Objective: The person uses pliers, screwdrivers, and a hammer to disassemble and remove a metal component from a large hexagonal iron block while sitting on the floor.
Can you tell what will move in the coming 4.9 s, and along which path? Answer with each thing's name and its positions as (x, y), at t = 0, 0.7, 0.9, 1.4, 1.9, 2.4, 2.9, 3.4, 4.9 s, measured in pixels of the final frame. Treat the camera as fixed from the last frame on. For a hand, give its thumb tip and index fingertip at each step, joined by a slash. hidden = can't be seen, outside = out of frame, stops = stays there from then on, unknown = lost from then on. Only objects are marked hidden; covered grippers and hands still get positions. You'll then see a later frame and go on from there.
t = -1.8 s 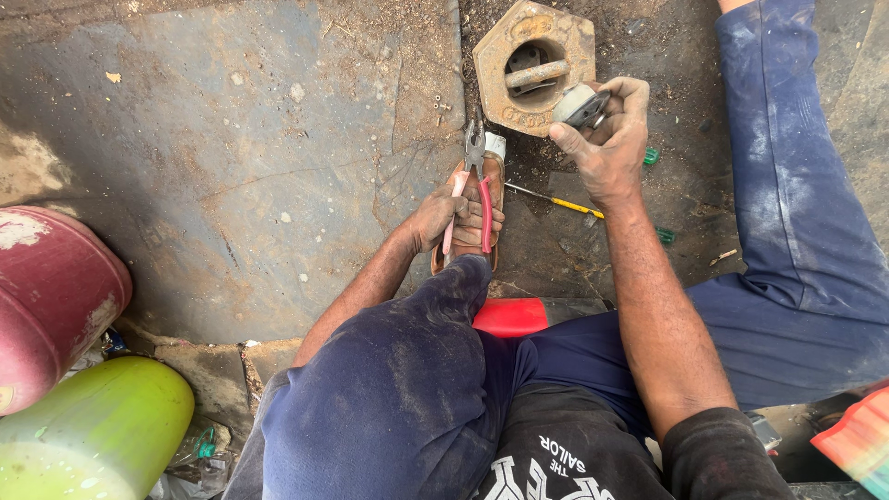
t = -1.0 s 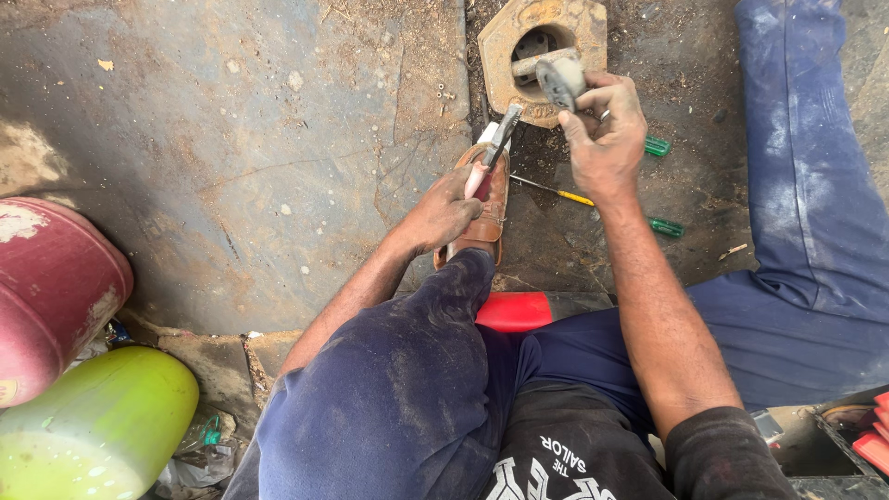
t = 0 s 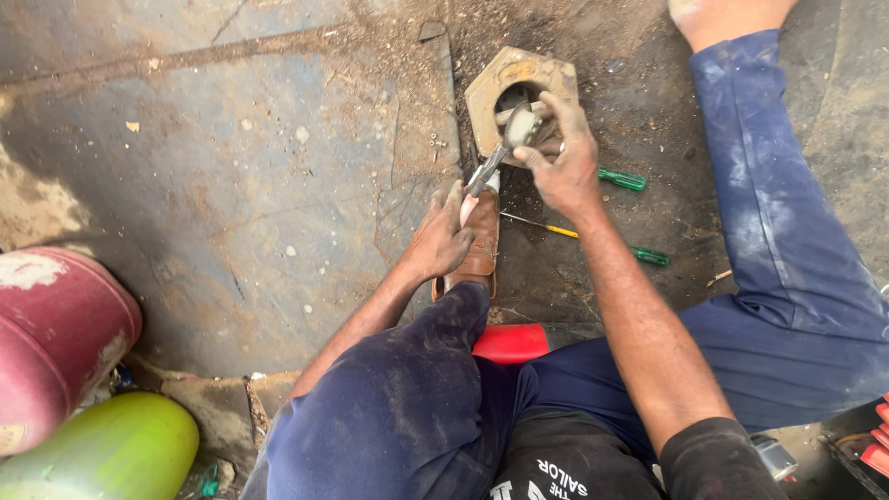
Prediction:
red and pink handled pliers: (479, 182) hidden hidden hidden hidden (492, 128) (508, 138) (503, 145) (501, 160)
round metal component: (522, 128) hidden hidden hidden hidden (558, 80) (558, 80) (558, 80) (561, 98)
left hand: (466, 231)/(455, 179) (667, 201)/(672, 186) (705, 195)/(705, 179) (749, 163)/(733, 143) (672, 172)/(650, 150) (497, 163)/(465, 151) (504, 182)/(475, 155) (512, 193)/(502, 183) (489, 199)/(502, 179)
right hand: (508, 148)/(536, 98) (470, 128)/(494, 80) (599, 165)/(632, 127) outside (638, 316)/(658, 274) (490, 147)/(481, 141) (511, 137)/(493, 136) (523, 137)/(544, 121) (547, 120)/(569, 80)

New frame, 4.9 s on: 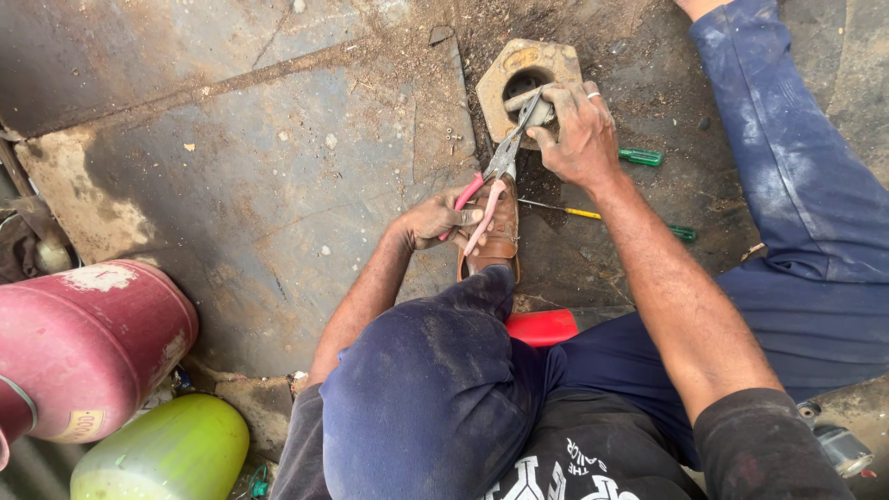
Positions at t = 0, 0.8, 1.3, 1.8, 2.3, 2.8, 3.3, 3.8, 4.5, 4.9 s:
red and pink handled pliers: (492, 175) (485, 176) (424, 152) (504, 161) (500, 142) (502, 140) (503, 137) (478, 141) (472, 127) (462, 124)
round metal component: (539, 111) (524, 105) (461, 75) (538, 101) (529, 74) (529, 71) (531, 74) (521, 66) stops
metal-handled hammer: hidden hidden hidden outside (640, 185) (660, 137) (786, 89) (629, 97) (617, 187) (609, 188)
left hand: (481, 213)/(496, 194) (468, 187)/(497, 198) (407, 144)/(439, 156) (502, 179)/(513, 184) (517, 176)/(510, 176) (519, 178)/(512, 175) (514, 179)/(509, 181) (492, 174)/(491, 172) (471, 161)/(472, 150) (471, 162)/(462, 119)
right hand: (533, 133)/(549, 93) (762, 86)/(819, 55) (768, 103)/(796, 90) outside (612, 244)/(624, 240) (613, 179)/(617, 180) (671, 165)/(643, 170) (632, 158)/(638, 181) (625, 214)/(615, 237) (616, 214)/(609, 236)

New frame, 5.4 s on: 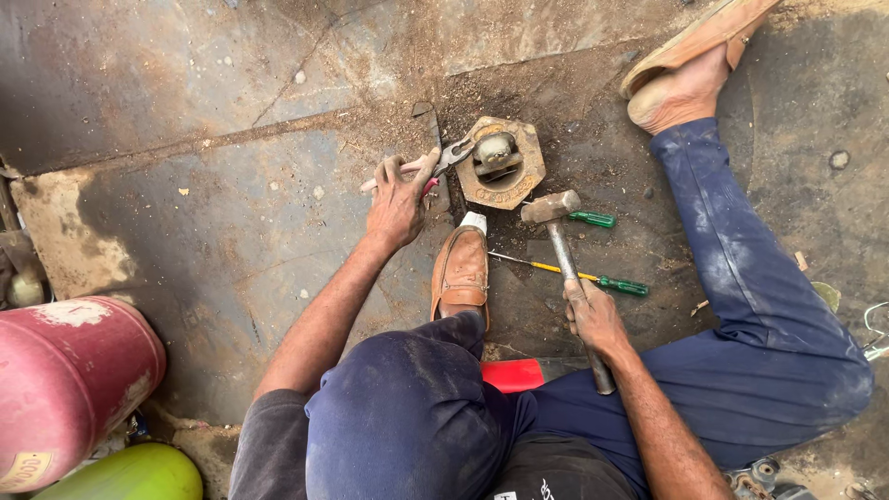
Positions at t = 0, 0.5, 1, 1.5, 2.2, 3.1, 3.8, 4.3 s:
red and pink handled pliers: (433, 164) (441, 169) (433, 195) (441, 195) (449, 186) (436, 195) stops
round metal component: (495, 149) (503, 149) (477, 158) (486, 160) (501, 163) (483, 166) stops
metal-handled hammer: (564, 257) (566, 257) (554, 250) (741, 176) (619, 173) (593, 174) (697, 181) (645, 159)
left hand: (426, 189)/(438, 154) (436, 182)/(425, 154) (432, 208)/(405, 207) (438, 207)/(413, 200) (442, 200)/(421, 188) (428, 211)/(404, 202) (429, 205)/(402, 197) (430, 202)/(402, 190)
right hand: (570, 280)/(567, 303) (571, 280)/(569, 301) (543, 294)/(558, 297) (621, 233)/(641, 235) (584, 226)/(606, 226) (562, 244)/(585, 245) (593, 221)/(624, 218) (614, 245)/(620, 241)

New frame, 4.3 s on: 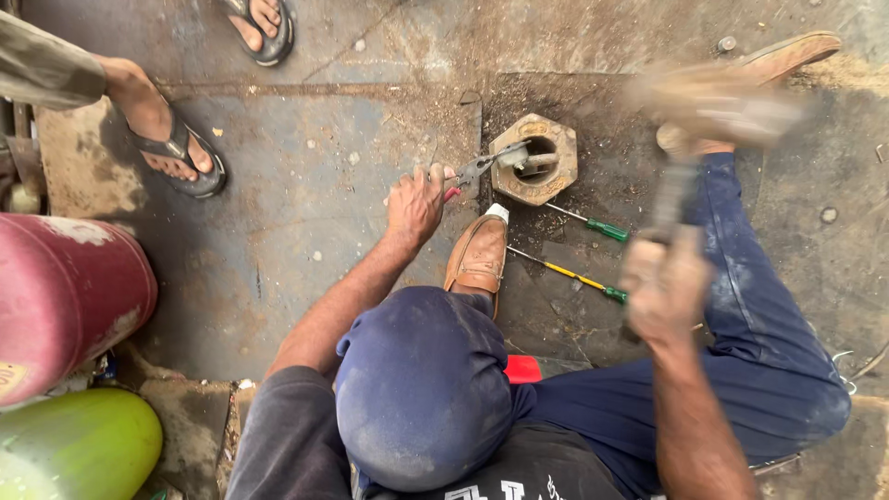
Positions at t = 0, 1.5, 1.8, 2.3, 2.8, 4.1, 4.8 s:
red and pink handled pliers: (463, 178) (465, 176) (465, 173) (468, 171) (460, 213) (454, 163) (440, 222)
round metal component: (513, 156) (515, 157) (517, 154) (532, 148) (532, 148) (515, 166) (477, 174)
metal-handled hammer: (683, 167) (672, 152) (757, 196) (557, 216) (602, 252) (587, 263) (589, 264)
left hand: (456, 190)/(432, 174) (463, 188)/(437, 178) (464, 184)/(438, 174) (463, 186)/(438, 181) (455, 239)/(452, 234) (450, 173)/(431, 147) (439, 254)/(422, 232)
right hand: (642, 244)/(646, 243) (647, 212)/(638, 228) (664, 261)/(665, 244) (561, 251)/(573, 259) (576, 273)/(581, 280) (560, 284)/(565, 290) (561, 282)/(564, 286)

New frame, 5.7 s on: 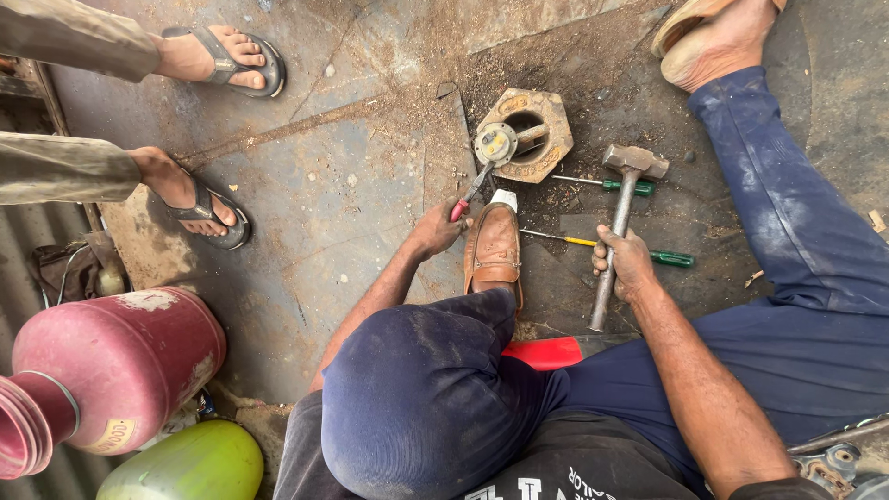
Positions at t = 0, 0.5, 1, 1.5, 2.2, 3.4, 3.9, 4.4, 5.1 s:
red and pink handled pliers: (468, 199) (474, 196) (472, 195) (453, 176) (452, 183) (455, 186) (495, 190) (486, 188) (488, 187)
round metal component: (496, 143) (503, 142) (505, 144) (501, 141) (501, 147) (485, 135) (522, 135) (519, 143) (522, 136)
metal-handled hammer: (621, 214) (609, 221) (589, 217) (600, 176) (557, 138) (568, 192) (587, 187) (567, 176) (581, 202)
left hand: (474, 220)/(464, 212) (477, 224)/(458, 217) (471, 217)/(462, 217) (441, 199)/(432, 198) (440, 199)/(433, 200) (447, 213)/(437, 211) (503, 218)/(484, 215) (483, 208)/(471, 206) (483, 204)/(466, 200)
right hand: (602, 227)/(604, 231) (587, 244)/(598, 248) (572, 252)/(591, 256) (591, 224)/(600, 227) (563, 178)/(577, 184) (562, 226)/(576, 219) (582, 213)/(582, 227) (572, 199)/(579, 212) (570, 225)/(581, 241)

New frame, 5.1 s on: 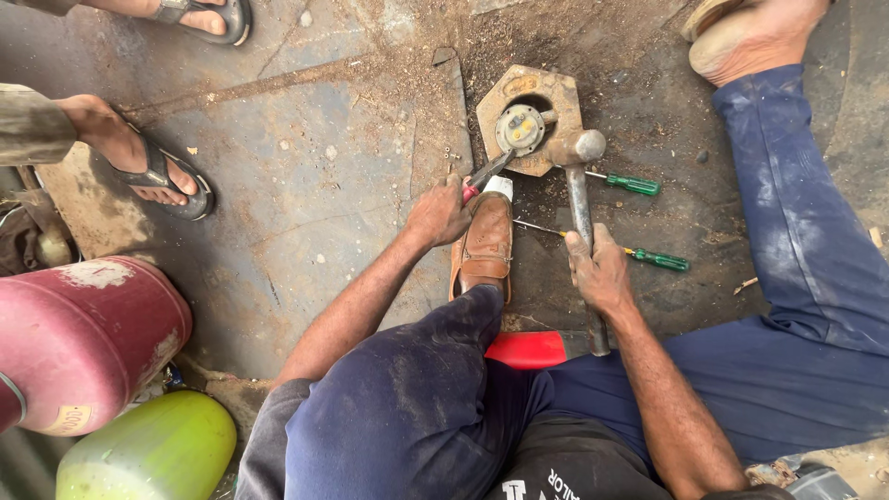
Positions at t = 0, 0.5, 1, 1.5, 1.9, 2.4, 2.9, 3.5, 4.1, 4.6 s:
red and pink handled pliers: (479, 181) (471, 181) (463, 175) (452, 153) (451, 154) (461, 165) (472, 162) (476, 158) (481, 154) (482, 150)
round metal component: (520, 129) (516, 129) (508, 124) (508, 125) (512, 132) (520, 135) (535, 142) (538, 140) (543, 135) (542, 133)
metal-handled hammer: (579, 206) (580, 197) (562, 193) (560, 196) (564, 199) (577, 200) (680, 163) (736, 156) (739, 152) (647, 151)
left hand: (474, 200)/(454, 194) (458, 209)/(452, 206) (451, 207)/(444, 200) (432, 176)/(426, 167) (432, 168)/(425, 153) (453, 179)/(441, 170) (462, 173)/(449, 149) (469, 167)/(453, 143) (466, 161)/(457, 145) (465, 160)/(457, 136)
right hand: (567, 233)/(576, 246) (567, 226)/(574, 238) (552, 222)/(564, 232) (553, 224)/(566, 231) (557, 229)/(570, 236) (563, 234)/(570, 240) (646, 234)/(632, 229) (664, 244)/(642, 236) (674, 228)/(646, 223) (655, 216)/(636, 228)

